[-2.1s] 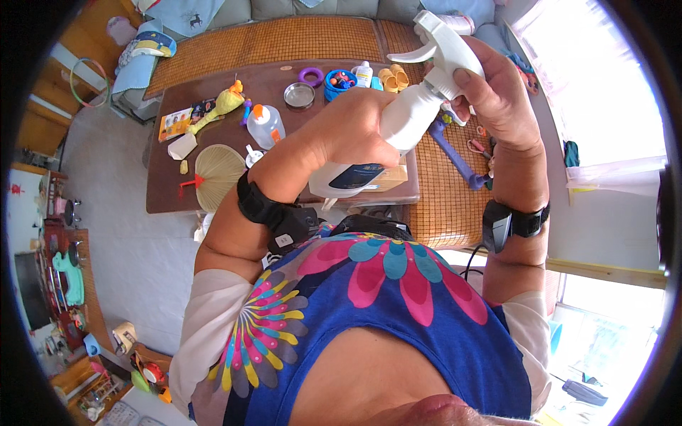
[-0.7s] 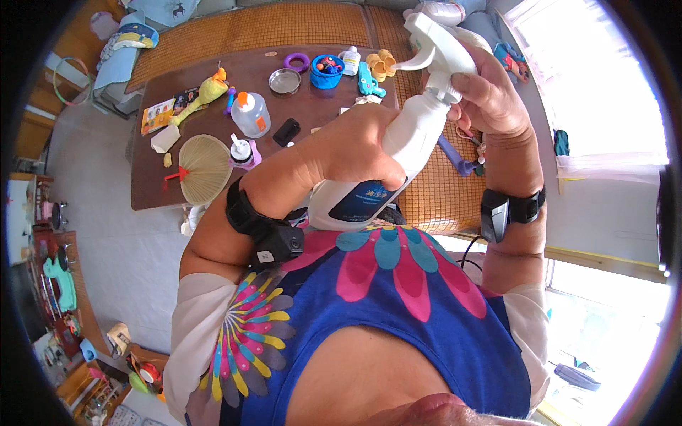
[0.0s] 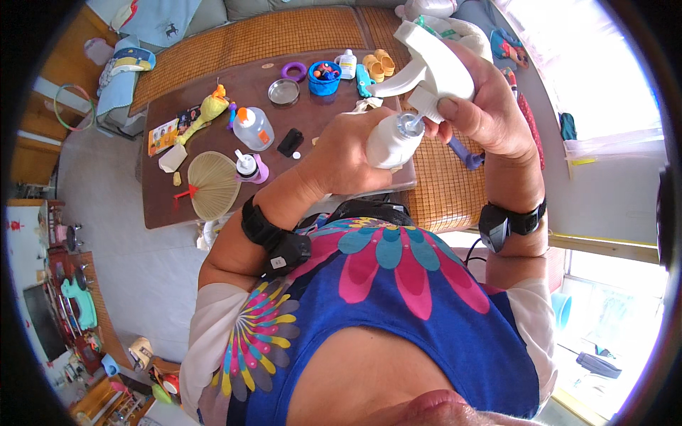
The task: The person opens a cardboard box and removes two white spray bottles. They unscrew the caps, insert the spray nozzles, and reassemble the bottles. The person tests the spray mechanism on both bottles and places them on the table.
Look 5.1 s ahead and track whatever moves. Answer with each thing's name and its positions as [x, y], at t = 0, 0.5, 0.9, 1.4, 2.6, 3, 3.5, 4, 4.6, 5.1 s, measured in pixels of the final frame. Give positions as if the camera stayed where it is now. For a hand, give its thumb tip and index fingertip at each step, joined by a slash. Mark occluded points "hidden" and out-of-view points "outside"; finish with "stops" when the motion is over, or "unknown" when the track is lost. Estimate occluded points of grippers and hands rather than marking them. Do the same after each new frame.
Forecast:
white bottle with blue label: [382, 152] [379, 151] [384, 160] [381, 173] [375, 127] [369, 121] [362, 108] [354, 135] [364, 140] [369, 128]
white trigger spray nozzle: [439, 67] [438, 80] [426, 105] [416, 111] [406, 75] [396, 64] [355, 9] [321, 20] [301, 59] [325, 27]
left hand: [409, 175]/[410, 131] [396, 165]/[401, 129] [381, 174]/[388, 136] [387, 193]/[400, 151] [378, 143]/[370, 113] [377, 134]/[368, 100] [376, 77]/[364, 44] [258, 1]/outside [296, 45]/[327, 18] [321, 42]/outside
right hand: [438, 106]/[411, 62] [430, 117]/[414, 62] [417, 139]/[410, 87] [412, 139]/[401, 95] [374, 90]/[389, 84] [373, 85]/[383, 77] [348, 150]/[349, 104] [362, 177]/[343, 132] [374, 179]/[367, 136] [371, 165]/[375, 120]

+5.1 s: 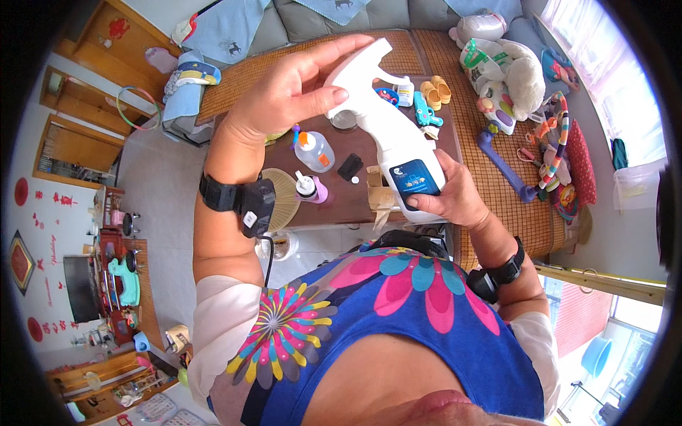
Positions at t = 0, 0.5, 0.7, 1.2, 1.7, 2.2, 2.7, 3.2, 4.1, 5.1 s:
white bottle with blue label: [407, 165] [407, 172] [407, 174] [404, 174] [409, 175] [420, 194] [430, 193] [412, 172] [420, 183] [418, 169]
white trigger spray nozzle: [357, 72] [367, 68] [369, 70] [368, 69] [372, 71] [374, 110] [387, 82] [381, 66] [386, 78] [362, 93]
left hand: [349, 92]/[372, 46] [382, 74]/[373, 61] [387, 82]/[378, 68] [381, 59]/[377, 65] [373, 69]/[390, 56] [351, 159]/[393, 87] [379, 117]/[400, 57] [379, 83]/[405, 79] [385, 111]/[382, 53] [385, 86]/[357, 106]
right hand: [406, 201]/[415, 157] [408, 213]/[406, 172] [408, 216]/[403, 175] [409, 215]/[400, 178] [419, 212]/[403, 176] [444, 234]/[407, 199] [458, 226]/[406, 188] [406, 201]/[403, 167] [436, 214]/[407, 186] [414, 203]/[426, 165]

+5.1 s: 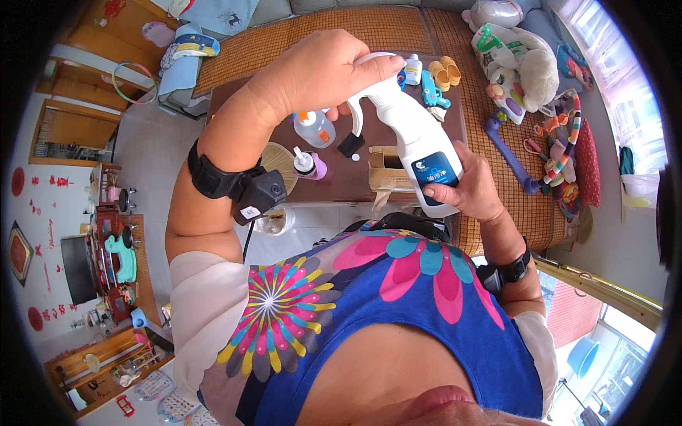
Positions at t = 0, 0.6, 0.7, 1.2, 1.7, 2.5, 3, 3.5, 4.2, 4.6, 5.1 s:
white bottle with blue label: [426, 158] [423, 172] [426, 177] [427, 153] [421, 167] [424, 187] [425, 178] [423, 168] [421, 152] [364, 113] [346, 142]
white trigger spray nozzle: [371, 72] [373, 66] [377, 66] [373, 60] [385, 59] [409, 69] [414, 70] [415, 66] [409, 31] [384, 48] [336, 79]
left hand: [399, 68]/[365, 86] [387, 92]/[393, 74] [386, 97]/[399, 73] [368, 51]/[373, 43] [385, 97]/[391, 75] [395, 64]/[398, 69] [407, 61]/[401, 63] [419, 59]/[397, 63] [410, 185]/[415, 84] [394, 148]/[354, 90] [382, 167]/[345, 115]
right hand: [420, 195]/[435, 153] [439, 203]/[414, 173] [446, 203]/[414, 179] [425, 195]/[429, 156] [432, 211]/[415, 170] [428, 223]/[413, 181] [414, 212]/[429, 170] [409, 204]/[441, 168] [433, 189]/[401, 151] [360, 126]/[366, 83] [347, 109]/[343, 77]

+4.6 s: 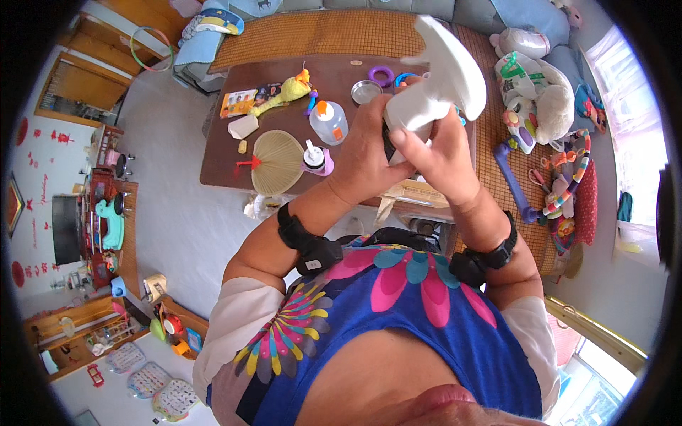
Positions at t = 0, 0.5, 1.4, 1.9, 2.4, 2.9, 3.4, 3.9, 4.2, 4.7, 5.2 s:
white bottle with blue label: [403, 122] [376, 146] [346, 196] [352, 178] [352, 176] [352, 176] [352, 176] [349, 168] [351, 170] [345, 177] [348, 174]
white trigger spray nozzle: [452, 69] [393, 84] [342, 179] [346, 172] [344, 167] [344, 167] [351, 167] [349, 143] [352, 145] [350, 171] [329, 169]
left hand: [419, 161]/[393, 97] [402, 176]/[375, 119] [358, 201]/[350, 179] [357, 190]/[351, 170] [349, 202]/[341, 198] [348, 198]/[339, 186] [362, 189]/[357, 164] [371, 181]/[357, 158] [379, 181]/[360, 165] [361, 186]/[346, 168] [350, 180]/[338, 165]
right hand: [398, 134]/[407, 93] [385, 115]/[383, 81] [370, 212]/[368, 193] [437, 199]/[436, 191] [420, 186]/[433, 191] [387, 184]/[387, 175] [348, 180]/[351, 162] [348, 162]/[356, 147] [351, 159]/[357, 148] [403, 177]/[397, 169] [416, 184]/[430, 183]

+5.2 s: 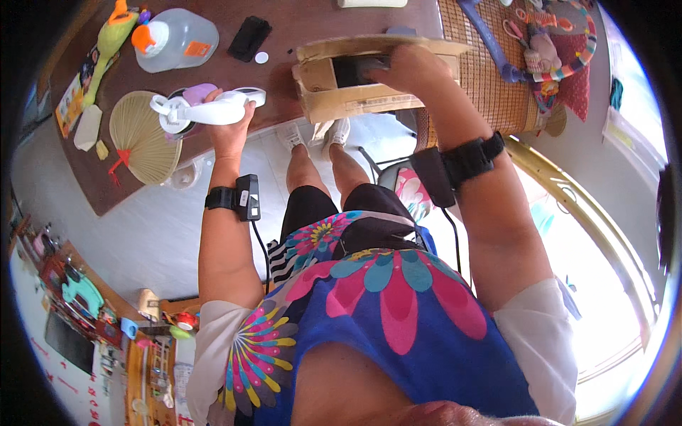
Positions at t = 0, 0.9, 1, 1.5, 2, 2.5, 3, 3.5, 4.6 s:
white bottle with blue label: hidden [374, 71] [377, 73] [395, 78] [467, 240] [417, 253] [413, 199] [395, 197] [385, 173]
small white screw cap: hidden [393, 75] [396, 74] [395, 65] [375, 298] [370, 263] [366, 240] [319, 235] [284, 160]
left hand: [253, 102]/[223, 90] [340, 114]/[349, 88] [340, 116]/[348, 91] [388, 76]/[387, 44] [490, 361]/[516, 286] [403, 268]/[342, 276] [398, 296]/[400, 253] [367, 265]/[320, 241] [272, 141]/[295, 141]
right hand: [368, 75]/[389, 63] [383, 76]/[401, 71] [384, 77]/[403, 74] [392, 72]/[391, 45] [423, 221]/[405, 158] [416, 251]/[403, 205] [425, 225]/[412, 168] [414, 215]/[394, 166] [400, 191]/[382, 143]

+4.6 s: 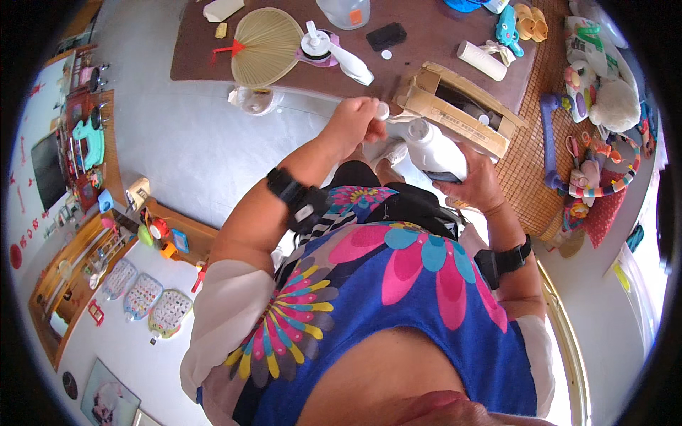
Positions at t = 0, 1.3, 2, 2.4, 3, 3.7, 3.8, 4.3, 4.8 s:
white bottle with blue label: [439, 155] [447, 187] [404, 143] [340, 142] [324, 132] [334, 115] [333, 116] [361, 134] [402, 167]
small white screw cap: [380, 111] [387, 53] stops
small dark metal screw: [408, 63] [408, 63] [408, 63] [408, 63] [408, 63] [406, 65] [403, 67] [364, 96] [435, 153]
left hand: [379, 96]/[389, 109] [390, 81]/[391, 79] [410, 165]/[417, 136] [351, 151]/[345, 125] [335, 138]/[328, 116] [345, 122]/[335, 101] [343, 122]/[334, 101] [362, 154]/[365, 124] [399, 197]/[409, 164]
right hand: [438, 183]/[444, 142] [436, 207]/[452, 179] [455, 145]/[454, 136] [433, 92]/[434, 88] [449, 58]/[441, 56] [423, 72]/[418, 70] [422, 65]/[419, 65] [384, 104]/[379, 96] [441, 156]/[443, 145]

